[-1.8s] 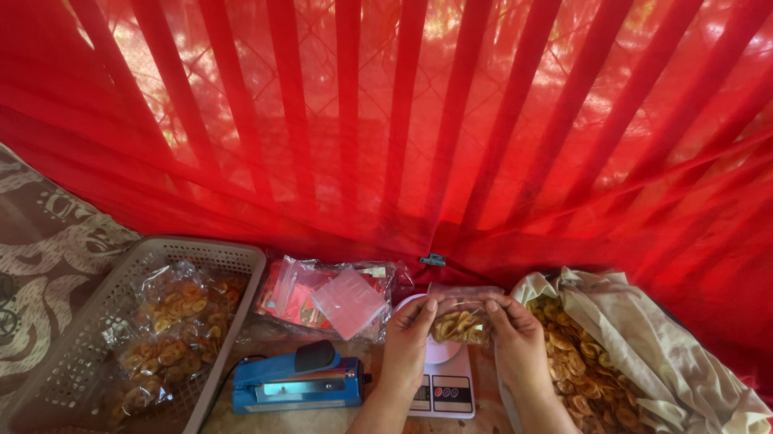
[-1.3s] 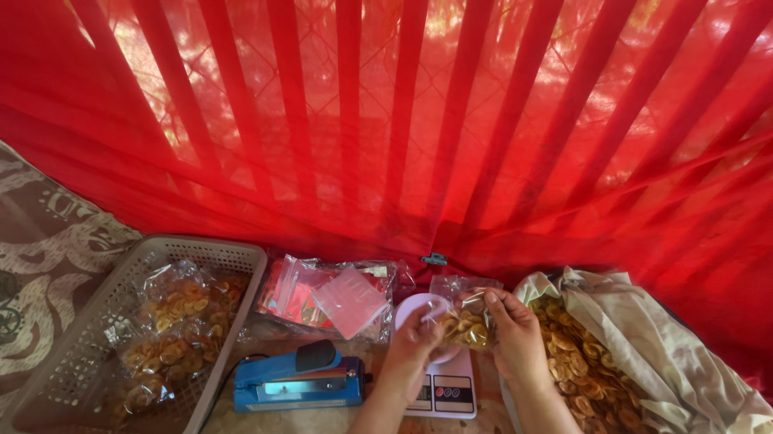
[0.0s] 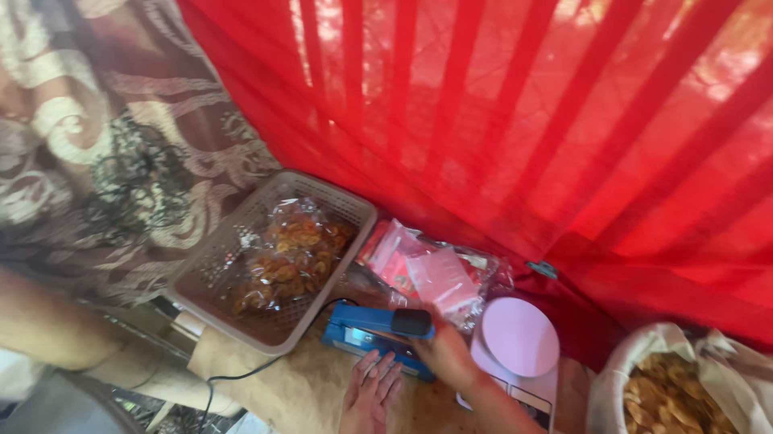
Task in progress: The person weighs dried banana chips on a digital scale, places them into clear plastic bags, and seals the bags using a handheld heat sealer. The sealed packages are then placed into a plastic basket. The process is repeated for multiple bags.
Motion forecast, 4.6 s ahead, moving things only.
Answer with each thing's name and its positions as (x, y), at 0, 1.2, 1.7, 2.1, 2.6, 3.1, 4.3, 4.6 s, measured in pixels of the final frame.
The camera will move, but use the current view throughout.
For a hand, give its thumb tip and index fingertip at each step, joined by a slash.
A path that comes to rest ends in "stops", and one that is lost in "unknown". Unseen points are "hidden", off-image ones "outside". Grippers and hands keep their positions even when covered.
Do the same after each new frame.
clear plastic bag filled with banana chips: (408, 328) (388, 331) (384, 332) (383, 329) (381, 313) (381, 310) (379, 306) (378, 304)
left hand: (371, 374)/(373, 354) (379, 368)/(374, 351) (377, 351)/(368, 335) (380, 358)/(362, 338) (383, 358)/(361, 334) (388, 362)/(353, 337) (387, 358)/(349, 332) (387, 357)/(349, 332)
right hand: (409, 339)/(398, 316) (420, 356)/(413, 330) (407, 357)/(392, 335) (400, 354)/(388, 334) (391, 360)/(377, 331) (386, 354)/(365, 328) (420, 340)/(417, 320) (410, 343)/(401, 314)

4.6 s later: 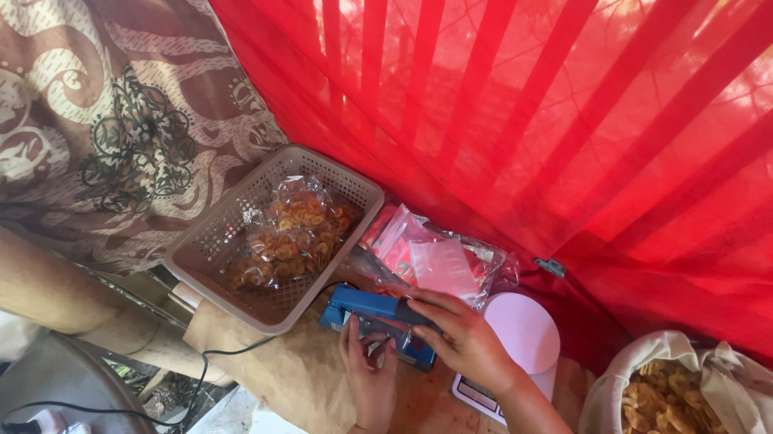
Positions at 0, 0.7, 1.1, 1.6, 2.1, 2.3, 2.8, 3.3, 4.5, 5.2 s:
clear plastic bag filled with banana chips: (386, 289) (386, 296) (389, 296) (387, 297) (388, 296) (389, 292) (390, 293) (390, 299) (391, 301) (474, 352)
left hand: (392, 344)/(355, 315) (391, 346)/(352, 317) (388, 346)/(372, 328) (390, 345)/(375, 329) (392, 342)/(373, 326) (392, 340)/(374, 324) (397, 338)/(375, 322) (391, 343)/(363, 330) (394, 340)/(398, 347) (486, 343)/(486, 353)
right hand: (419, 333)/(412, 302) (423, 344)/(415, 320) (425, 343)/(420, 320) (424, 343)/(419, 319) (424, 343)/(418, 319) (420, 337)/(414, 310) (414, 334)/(409, 307) (420, 347)/(415, 321) (423, 344)/(419, 325) (481, 367)/(488, 321)

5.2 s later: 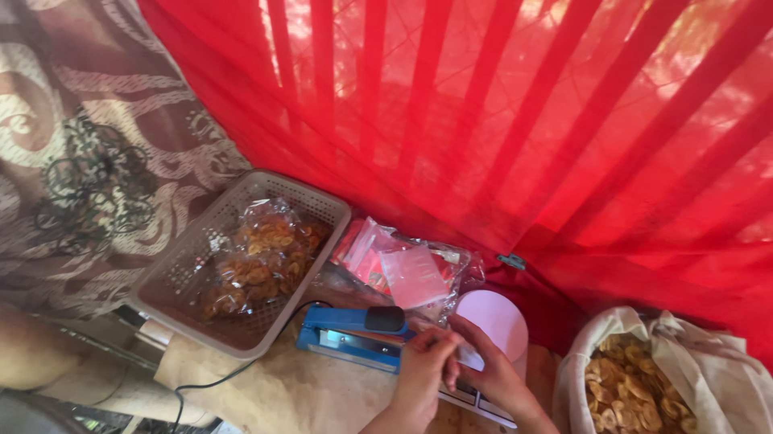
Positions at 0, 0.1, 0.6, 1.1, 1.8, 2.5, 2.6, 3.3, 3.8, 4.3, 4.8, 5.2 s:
clear plastic bag filled with banana chips: (449, 348) (475, 361) (490, 363) (479, 371) (271, 229) (287, 236) stops
small clear plastic bag: hidden hidden hidden hidden hidden (446, 304) (459, 326) (517, 359) (526, 351) (558, 360) (575, 392) (577, 391)
left hand: (454, 337)/(455, 346) (484, 338)/(487, 343) (485, 348)/(490, 338) (472, 351)/(474, 339) (282, 225)/(253, 204) (447, 377)/(451, 364) (457, 371)/(448, 340) (509, 349)/(505, 356) (499, 354)/(497, 346) (541, 368)/(557, 350) (561, 389)/(578, 370) (571, 388)/(583, 367)
right hand: (452, 360)/(455, 316) (471, 360)/(471, 328) (498, 363)/(483, 348) (488, 369)/(474, 352) (441, 330)/(434, 316) (449, 320)/(444, 307) (487, 328)/(480, 318) (502, 377)/(526, 355) (536, 387)/(524, 366) (633, 392)/(624, 377) outside (589, 396)/(583, 375)

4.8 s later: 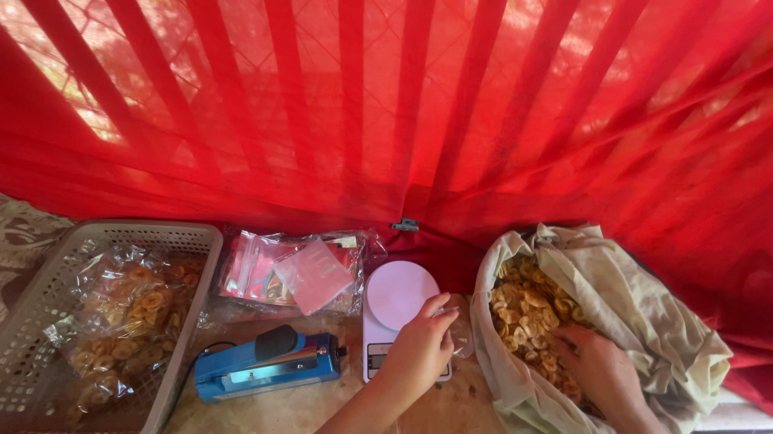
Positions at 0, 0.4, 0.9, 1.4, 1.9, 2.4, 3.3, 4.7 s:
left hand: (447, 335)/(456, 311) (452, 331)/(455, 309) (462, 338)/(474, 325) (457, 334)/(466, 306) (455, 327)/(462, 297) (458, 331)/(465, 301) (456, 332)/(461, 297) (448, 342)/(459, 317)
right hand: (557, 345)/(558, 334) (468, 331)/(460, 314) (551, 361)/(561, 354) (537, 334)/(538, 327) (530, 328)/(528, 320) (558, 344)/(559, 337) (557, 377)/(561, 367) (471, 324)/(466, 306)

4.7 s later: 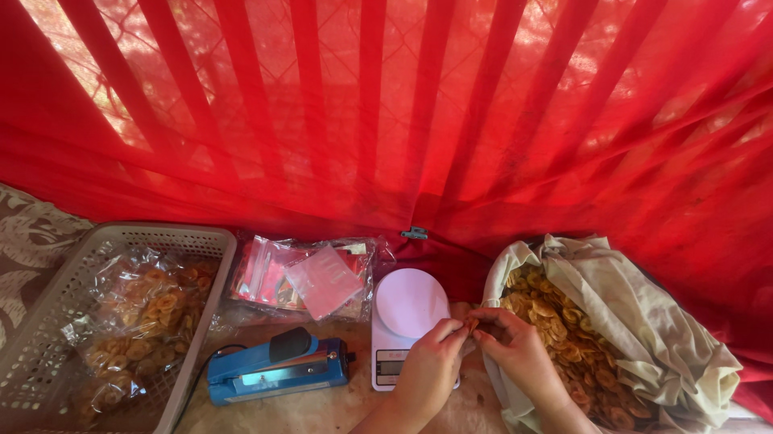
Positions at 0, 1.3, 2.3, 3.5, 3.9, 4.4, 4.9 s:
small clear plastic bag: (463, 338) (466, 337) (437, 326) (424, 304) (420, 303) (430, 311) (455, 332)
banana chip: (472, 324) (476, 326) (452, 294) hidden hidden hidden hidden
left hand: (456, 352)/(467, 327) (460, 350)/(468, 326) (430, 313)/(436, 297) (411, 291)/(415, 269) (407, 289)/(408, 264) (421, 301)/(422, 274) (444, 328)/(451, 301)
right hand: (478, 334)/(472, 316) (481, 337)/(474, 313) (461, 299)/(457, 293) (433, 274)/(427, 256) (516, 301)/(515, 291) (570, 379)/(573, 375) (501, 322)/(500, 320)

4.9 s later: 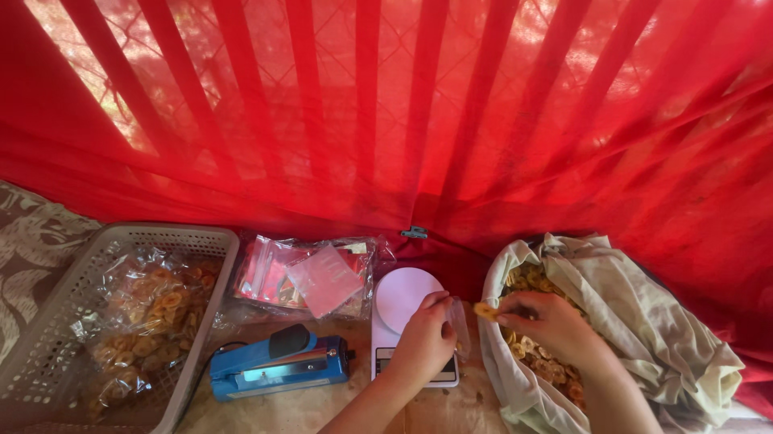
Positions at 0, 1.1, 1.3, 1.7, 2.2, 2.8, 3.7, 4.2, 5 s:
small clear plastic bag: (455, 330) (440, 322) (440, 324) (454, 330) (426, 305) (428, 298) (453, 295) (445, 291) (454, 300)
left hand: (445, 326)/(452, 299) (430, 313)/(432, 287) (433, 318)/(435, 292) (443, 326)/(446, 299) (416, 295)/(417, 269) (423, 289)/(424, 264) (460, 292)/(453, 267) (454, 296)/(441, 265) (461, 311)/(450, 278)
right hand: (501, 321)/(500, 319) (550, 373)/(555, 365) (557, 360)/(558, 355) (479, 319)/(475, 305) (543, 333)/(543, 323) (491, 295)/(498, 291) (459, 279)/(453, 267) (543, 358)/(533, 341) (480, 297)/(480, 285)

